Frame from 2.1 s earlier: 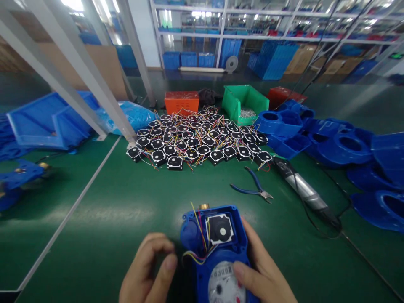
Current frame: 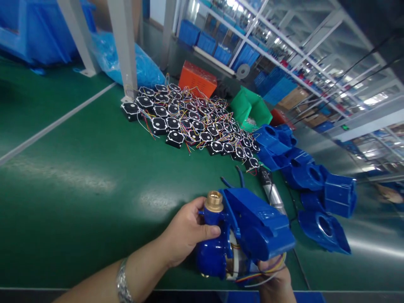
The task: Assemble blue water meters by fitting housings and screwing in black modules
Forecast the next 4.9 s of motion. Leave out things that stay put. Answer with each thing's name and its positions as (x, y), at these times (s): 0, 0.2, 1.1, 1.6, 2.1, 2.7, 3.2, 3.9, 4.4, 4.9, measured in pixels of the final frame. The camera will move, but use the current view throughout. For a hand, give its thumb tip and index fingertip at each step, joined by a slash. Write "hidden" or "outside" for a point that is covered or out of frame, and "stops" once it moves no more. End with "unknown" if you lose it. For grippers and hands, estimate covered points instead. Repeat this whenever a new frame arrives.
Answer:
assembled blue water meter: (243, 236) (241, 235) (224, 237) (220, 254) (215, 238) (214, 233) (216, 234) (216, 234) (218, 234) (217, 229)
left hand: (224, 231)/(221, 205) (225, 229)/(221, 205) (224, 215)/(219, 203) (216, 209)/(222, 216) (191, 194)/(199, 191) (205, 197)/(194, 179) (221, 222)/(196, 186) (222, 221)/(197, 185) (231, 226)/(200, 182) (223, 222)/(198, 181)
right hand: (260, 258)/(248, 227) (251, 256)/(237, 218) unknown

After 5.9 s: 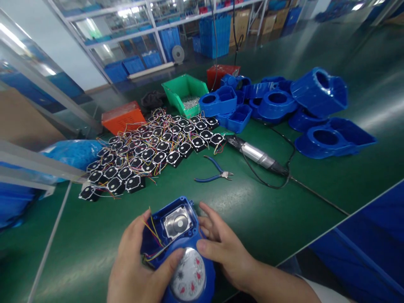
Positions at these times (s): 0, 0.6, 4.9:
left hand: (175, 242)/(149, 212) (175, 243)/(156, 213) (96, 300)/(82, 277)

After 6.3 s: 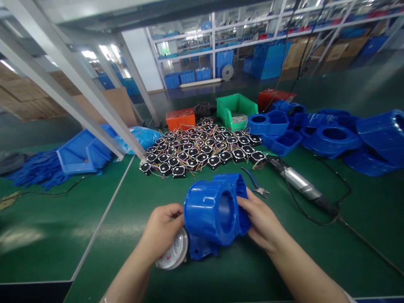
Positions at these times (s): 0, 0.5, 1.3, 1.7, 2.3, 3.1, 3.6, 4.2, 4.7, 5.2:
water meter body with white dial: (186, 247) (186, 251) (181, 251) (181, 251) (181, 251) (179, 242) (214, 257) (213, 258) (214, 259) (226, 248)
blue plastic meter housing: (217, 209) (198, 213) (185, 213) (183, 216) (185, 227) (184, 238) (214, 248) (214, 248) (213, 247) (222, 239)
blue-handled cutting pliers: (255, 184) (255, 184) (255, 184) (255, 184) (255, 184) (255, 184) (255, 184) (255, 184) (255, 184) (238, 188)
left hand: (190, 213)/(192, 220) (185, 217)/(183, 224) (183, 209)/(184, 205) (156, 200)/(165, 193) (163, 216)/(170, 200) (158, 238)/(167, 220) (197, 269)/(182, 225) (214, 241)/(200, 200) (215, 238)/(199, 202) (218, 226)/(198, 197)
right hand: (231, 197)/(227, 183) (215, 200)/(211, 191) (207, 212)/(200, 197) (201, 212)/(195, 196) (187, 200)/(193, 206) (195, 195)/(198, 206) (241, 180)/(239, 177) (233, 223)/(228, 206) (234, 219)/(226, 206) (230, 190)/(238, 166)

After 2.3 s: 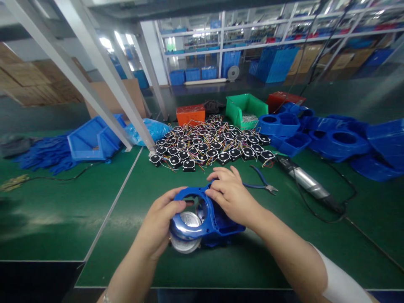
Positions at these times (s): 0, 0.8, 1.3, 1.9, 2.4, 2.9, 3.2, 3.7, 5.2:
water meter body with white dial: (197, 236) (196, 230) (230, 245) (231, 246) (231, 247) (242, 237) stops
blue plastic meter housing: (205, 215) (201, 226) (230, 238) (230, 238) (229, 238) (237, 230) stops
blue-handled cutting pliers: (263, 183) (263, 183) (263, 183) (263, 183) (263, 183) (248, 184) (258, 175) (262, 179) (268, 179)
left hand: (187, 203)/(189, 189) (176, 224)/(181, 209) (216, 254)/(196, 215) (232, 230)/(215, 191) (234, 226)/(214, 194) (235, 216)/(213, 190) (226, 219)/(214, 189) (226, 214)/(216, 189) (227, 214)/(217, 190)
right hand: (205, 190)/(211, 196) (213, 187)/(215, 197) (260, 174)/(254, 172) (251, 213)/(241, 199) (251, 210)/(239, 199) (239, 186)/(248, 164) (249, 173)/(252, 159) (277, 182)/(271, 155) (285, 173)/(285, 154)

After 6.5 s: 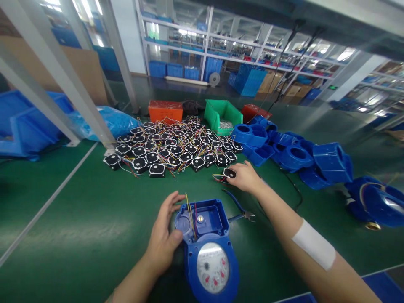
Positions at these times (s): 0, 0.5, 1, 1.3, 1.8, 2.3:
black module with coloured wires: (229, 173) (226, 169) (214, 216) (209, 216) stops
left hand: (176, 228)/(176, 193) (202, 168)/(205, 168) (175, 261)/(186, 262) (174, 260)/(182, 271) (174, 256)/(181, 267) (203, 202)/(198, 181)
right hand: (229, 178)/(228, 171) (228, 180)/(224, 157) (222, 224)/(209, 207) (218, 224)/(205, 212) (215, 225)/(200, 212) (268, 192)/(261, 188)

